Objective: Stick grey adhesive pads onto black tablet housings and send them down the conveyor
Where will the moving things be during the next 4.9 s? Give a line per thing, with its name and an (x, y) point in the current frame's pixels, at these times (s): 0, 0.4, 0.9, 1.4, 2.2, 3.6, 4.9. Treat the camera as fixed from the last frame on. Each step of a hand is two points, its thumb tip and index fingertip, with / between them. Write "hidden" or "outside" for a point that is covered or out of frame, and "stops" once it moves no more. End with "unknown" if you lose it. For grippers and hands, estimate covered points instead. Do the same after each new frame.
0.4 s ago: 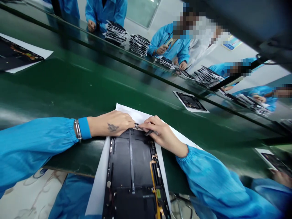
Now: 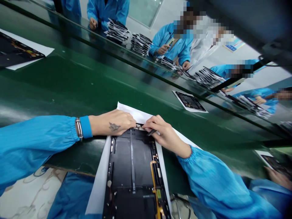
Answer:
black tablet housing on white sheet: (135, 176) (135, 176) (136, 173) (130, 157) hidden (88, 49) (88, 49)
black tablet housing on white sheet: (190, 102) (190, 102) (190, 102) (190, 102) (190, 102) (138, 127) (120, 139)
black tweezers: (152, 132) (150, 126) (164, 126) (169, 127) (152, 160) (241, 129) (246, 172)
left hand: (127, 126)/(132, 129) (127, 125)/(132, 129) (124, 119)/(131, 123) (127, 111)/(123, 111) unknown
right hand: (149, 128)/(142, 131) (144, 124)/(141, 129) (156, 123)/(153, 127) (163, 121)/(159, 125) (147, 149)/(148, 150) outside/(235, 118) (244, 166)/(226, 165)

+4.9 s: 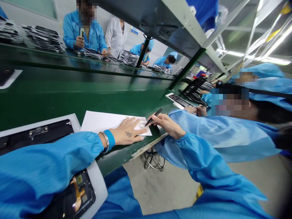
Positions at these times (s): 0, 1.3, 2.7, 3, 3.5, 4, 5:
black tablet housing on white sheet: (48, 167) (58, 180) (58, 192) stops
black tweezers: (153, 117) (140, 110) (68, 112) (67, 112) (66, 113) (67, 112) (67, 123)
grey adhesive pad: (143, 125) (126, 118) (69, 131) stops
left hand: (142, 139)/(146, 131) (43, 122)/(45, 127) (40, 142)/(56, 138) (40, 142)/(55, 140) (41, 143)/(54, 140) (36, 142)/(55, 139) (44, 141)/(57, 137)
right hand: (149, 115)/(147, 120) (132, 105)/(128, 112) (56, 112)/(71, 122) (56, 111)/(71, 122) (54, 112)/(70, 121) (54, 112)/(70, 122) (55, 126)/(59, 129)

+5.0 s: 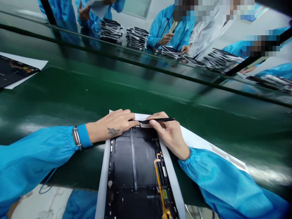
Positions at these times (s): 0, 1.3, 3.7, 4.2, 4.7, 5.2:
black tablet housing on white sheet: (136, 173) (136, 173) (136, 173) (136, 173) (137, 162) (150, 63)
black tweezers: (158, 120) (171, 118) (157, 122) (149, 125) (167, 122) (179, 176)
left hand: (130, 124)/(135, 125) (128, 123)/(143, 125) unknown
right hand: (149, 120)/(145, 122) (166, 115)/(160, 120) (151, 123)/(149, 127) (146, 124)/(140, 126) (163, 118)/(156, 121) (173, 160)/(163, 154)

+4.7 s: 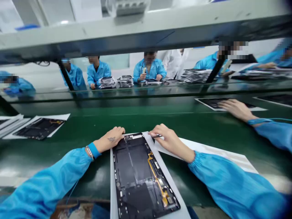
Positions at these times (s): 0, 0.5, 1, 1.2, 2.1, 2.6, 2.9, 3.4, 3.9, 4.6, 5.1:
black tablet housing on white sheet: (140, 175) (129, 100) (127, 104) (91, 107) stops
black tweezers: (157, 136) (164, 172) (152, 165) (155, 160) (159, 158) stops
left hand: (123, 136)/(124, 136) (115, 92)/(113, 93) (132, 111)/(131, 105) (148, 147)/(149, 135) (150, 155)/(156, 151) stops
right hand: (153, 134)/(150, 138) (154, 159)/(149, 157) (146, 157)/(146, 161) (148, 154)/(150, 162) (149, 152)/(152, 162) stops

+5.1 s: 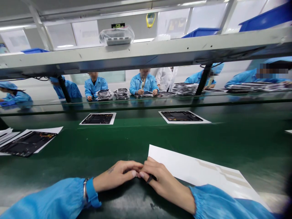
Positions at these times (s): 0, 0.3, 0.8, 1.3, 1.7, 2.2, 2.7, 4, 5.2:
black tablet housing on white sheet: (182, 116) (182, 116) (182, 116) (182, 116) (182, 116) (182, 116) (159, 119) hidden (124, 184)
black tweezers: (150, 178) (150, 178) (150, 178) (150, 178) (149, 178) hidden hidden (263, 166) (258, 169)
left hand: (140, 173)/(147, 169) (140, 173)/(147, 170) (140, 173)/(147, 170) (140, 173)/(147, 170) (139, 173)/(147, 169) (140, 174)/(146, 165) (139, 177)/(150, 175) unknown
right hand: (139, 171)/(145, 182) (139, 172)/(145, 183) (139, 172)/(145, 183) (139, 172)/(145, 182) (139, 172)/(144, 182) (144, 131)/(146, 133) (145, 120)/(147, 118) (250, 161)/(236, 158) (245, 165)/(249, 175)

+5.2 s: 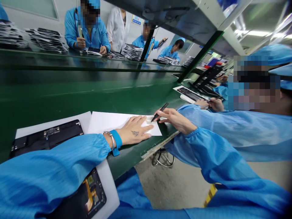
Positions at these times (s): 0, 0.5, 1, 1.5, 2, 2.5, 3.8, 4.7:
black tablet housing on white sheet: (57, 167) (57, 167) (70, 181) (71, 194) stops
black tweezers: (160, 112) (170, 112) (127, 113) (75, 115) (75, 116) (74, 116) (78, 115) (74, 122)
grey adhesive pad: (150, 120) (155, 116) (118, 123) (70, 132) (71, 135) (70, 135) (73, 134) (66, 137)
left hand: (150, 136)/(153, 127) (150, 137)/(154, 127) (61, 127)/(65, 128) (55, 144)/(66, 138) (57, 145)/(66, 142) (56, 145)/(66, 142) (51, 144)/(69, 137) (53, 144)/(67, 138)
right hand: (155, 112)/(155, 116) (166, 109)/(162, 113) unknown

